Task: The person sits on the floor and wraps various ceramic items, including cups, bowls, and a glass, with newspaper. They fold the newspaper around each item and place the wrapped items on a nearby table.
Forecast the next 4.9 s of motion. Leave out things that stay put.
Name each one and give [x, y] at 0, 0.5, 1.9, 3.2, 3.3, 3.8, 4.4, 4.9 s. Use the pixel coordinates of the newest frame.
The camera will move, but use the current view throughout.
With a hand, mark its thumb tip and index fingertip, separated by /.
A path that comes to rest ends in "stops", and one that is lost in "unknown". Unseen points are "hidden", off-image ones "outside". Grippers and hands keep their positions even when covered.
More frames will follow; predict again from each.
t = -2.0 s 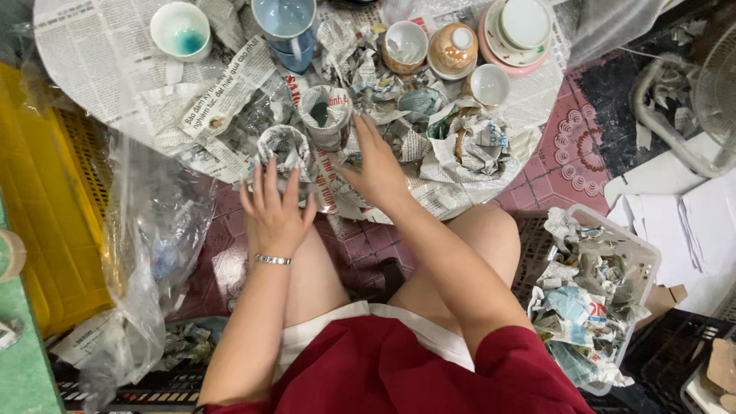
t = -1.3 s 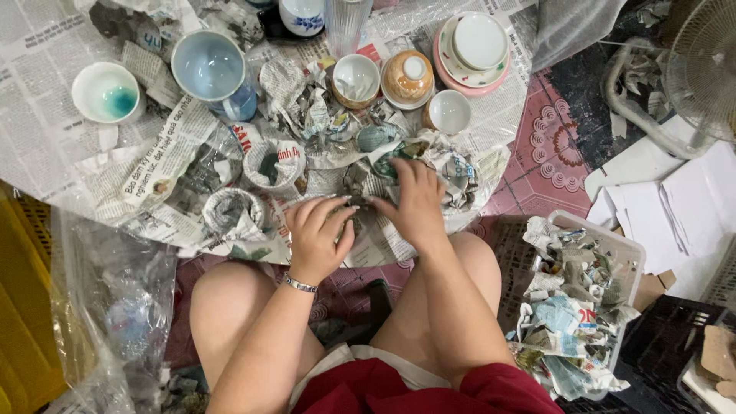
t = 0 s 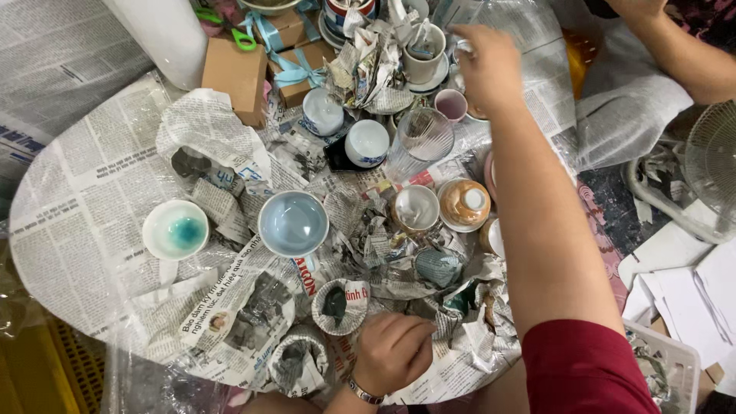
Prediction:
cream ceramic mug: [423, 55] [428, 59] [477, 396] [480, 402] stops
newspaper sheet with blue headline: [422, 43] [428, 45] [474, 384] outside outside outside outside outside
left hand: [427, 333]/[428, 326] [430, 332]/[430, 326] outside outside outside outside outside outside
right hand: [459, 58]/[457, 33] [436, 70]/[433, 58] [479, 405]/[474, 398] outside outside [480, 372]/[475, 371] [459, 372]/[452, 375] [467, 402]/[471, 388]

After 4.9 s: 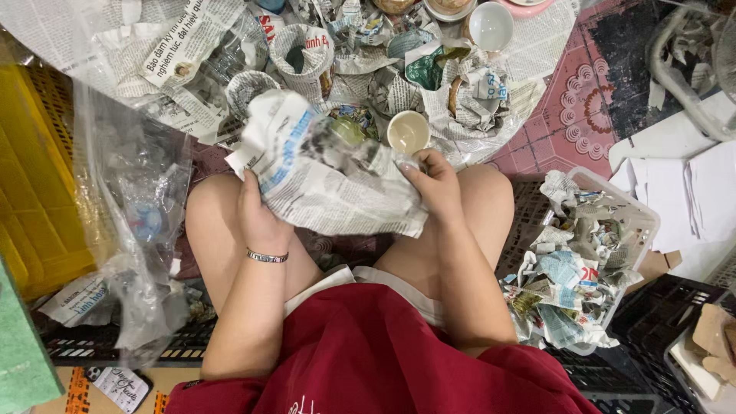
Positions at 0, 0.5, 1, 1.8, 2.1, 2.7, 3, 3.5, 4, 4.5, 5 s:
cream ceramic mug: [407, 133] [413, 132] [354, 200] [323, 224] [333, 208] [300, 253] [305, 249] [289, 266] [277, 265] [275, 276] [285, 266]
newspaper sheet with blue headline: [328, 173] [309, 179] [265, 181] [235, 206] [249, 203] [246, 202] [244, 197] [223, 210] [215, 231] [250, 247] [270, 249]
left hand: [248, 174]/[269, 155] [262, 174]/[293, 157] [218, 176]/[243, 154] [294, 258]/[282, 225] [322, 273]/[313, 244] [281, 291]/[269, 279] [294, 282]/[301, 273] [308, 288]/[289, 255] [295, 284]/[273, 246] [291, 293]/[273, 253] [293, 280]/[273, 253]
right hand: [401, 165]/[409, 159] [405, 158]/[420, 150] [389, 219]/[374, 187] [358, 227]/[344, 211] [363, 213]/[350, 191] [325, 264]/[335, 263] [329, 268]/[327, 256] [331, 299]/[317, 264] [319, 274]/[325, 264] [310, 264]/[323, 257] [320, 263]/[313, 221]

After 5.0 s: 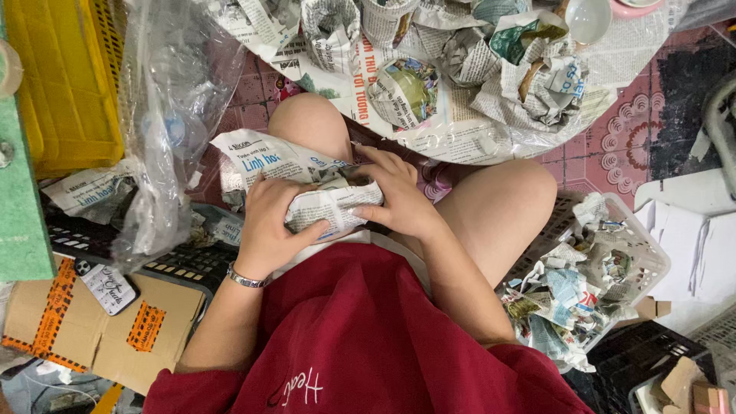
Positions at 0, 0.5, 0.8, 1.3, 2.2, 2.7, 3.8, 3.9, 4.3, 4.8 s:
cream ceramic mug: [328, 207] [323, 200] [326, 188] [326, 189] [310, 185] [319, 192] [411, 173] [412, 174] [413, 186] [418, 183]
newspaper sheet with blue headline: [308, 187] [311, 186] [313, 182] [302, 171] [310, 183] [319, 192] [416, 168] [415, 170] [416, 183] [422, 180]
left hand: [324, 225]/[312, 192] [313, 211]/[298, 182] [311, 194]/[293, 166] [327, 220]/[320, 168] [305, 207]/[282, 152] [328, 205]/[336, 175] [415, 191]/[405, 149] [416, 194]/[406, 151] [417, 204]/[417, 164] [410, 198]/[407, 156]
right hand: [354, 216]/[355, 173] [351, 218]/[344, 170] [348, 201]/[345, 164] [349, 189]/[346, 153] [327, 218]/[318, 160] [347, 197]/[348, 171] [412, 187]/[431, 177] [413, 186]/[429, 179] [391, 219]/[420, 214] [410, 202]/[456, 187]

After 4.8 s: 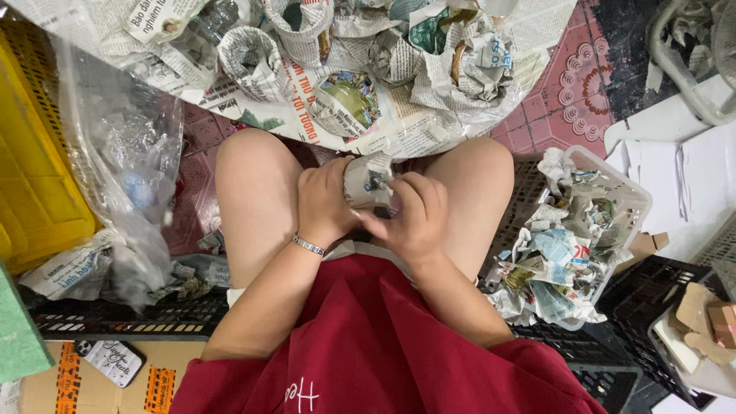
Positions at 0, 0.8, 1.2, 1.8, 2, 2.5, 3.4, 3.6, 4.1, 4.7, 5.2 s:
cream ceramic mug: [366, 184] [365, 189] [367, 187] [367, 191] [365, 196] [388, 155] [297, 207] [302, 208] [305, 208] [303, 211] [297, 213]
newspaper sheet with blue headline: [368, 181] [368, 186] [368, 184] [368, 190] [365, 196] [388, 155] [296, 202] [302, 205] [307, 206] [303, 208] [297, 213]
left hand: [368, 200]/[352, 161] [373, 207]/[360, 167] [375, 206]/[359, 165] [374, 217]/[360, 169] [376, 220]/[365, 173] [373, 236]/[369, 176] [320, 229]/[267, 204] [318, 234]/[286, 198] [317, 234]/[295, 203] [320, 227]/[286, 206] [317, 227]/[295, 200]
right hand: [357, 205]/[393, 180] [359, 183]/[375, 195] [369, 202]/[385, 182] [362, 223]/[379, 170] [345, 221]/[350, 162] [368, 204]/[422, 191] [322, 245]/[317, 193] [324, 247]/[318, 209] [312, 238]/[282, 178] [304, 210]/[291, 184] [318, 199]/[300, 181]

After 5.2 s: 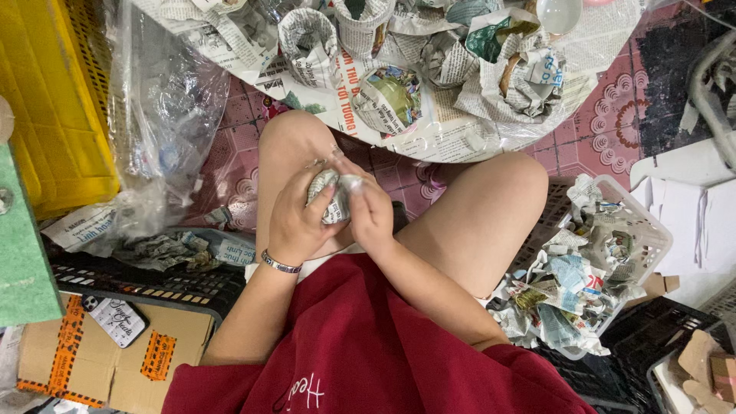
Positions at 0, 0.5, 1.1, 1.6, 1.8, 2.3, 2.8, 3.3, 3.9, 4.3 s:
cream ceramic mug: [329, 198] [316, 198] [317, 182] [321, 183] [333, 180] [383, 149] [382, 108] outside outside outside
newspaper sheet with blue headline: [329, 198] [316, 198] [317, 182] [321, 183] [334, 180] [383, 149] [382, 107] outside outside outside
left hand: [344, 216]/[331, 184] [332, 203]/[293, 157] [334, 192]/[308, 151] [349, 209]/[290, 146] [360, 211]/[318, 149] [389, 176]/[391, 119] [397, 134]/[394, 82] outside [387, 21]/outside [409, 16]/outside
right hand: [352, 187]/[337, 167] [317, 220]/[309, 180] [307, 217]/[291, 186] [332, 176]/[318, 155] [347, 172]/[331, 150] [404, 137]/[396, 117] [431, 125]/[411, 99] [422, 128]/[412, 103] [397, 135]/[393, 114] [388, 137]/[389, 115]

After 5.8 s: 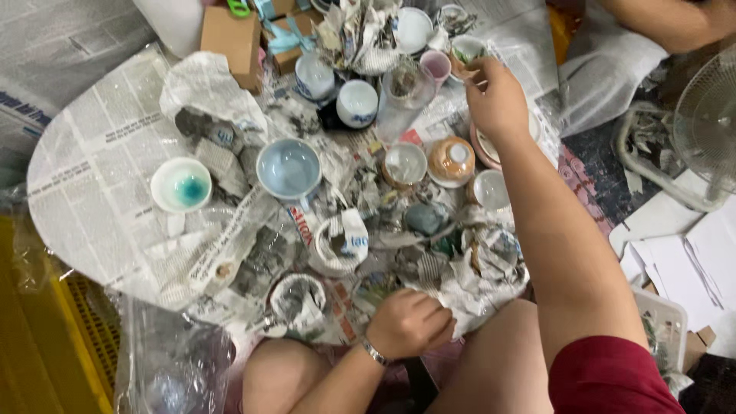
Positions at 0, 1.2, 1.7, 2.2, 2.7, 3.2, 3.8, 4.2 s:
orange teacup with white interior: [466, 60] [475, 66] [426, 305] [411, 332] [465, 253] [463, 243] stops
crumpled green newspaper piece: [466, 54] [477, 60] [424, 311] [417, 329] [465, 251] [441, 300] [411, 307] [435, 319]
left hand: [449, 321]/[441, 318] [428, 300]/[422, 300] [428, 321]/[410, 281] [414, 348]/[396, 316] [397, 326]/[401, 314] [419, 344]/[411, 314] [407, 327]/[397, 325] [449, 361]/[419, 324]
right hand: [466, 86]/[470, 65] [477, 85]/[476, 78] [449, 345]/[432, 334] [422, 333]/[423, 322] [475, 254]/[479, 249] [462, 301]/[461, 291] [430, 316]/[426, 308] [442, 298]/[450, 304]

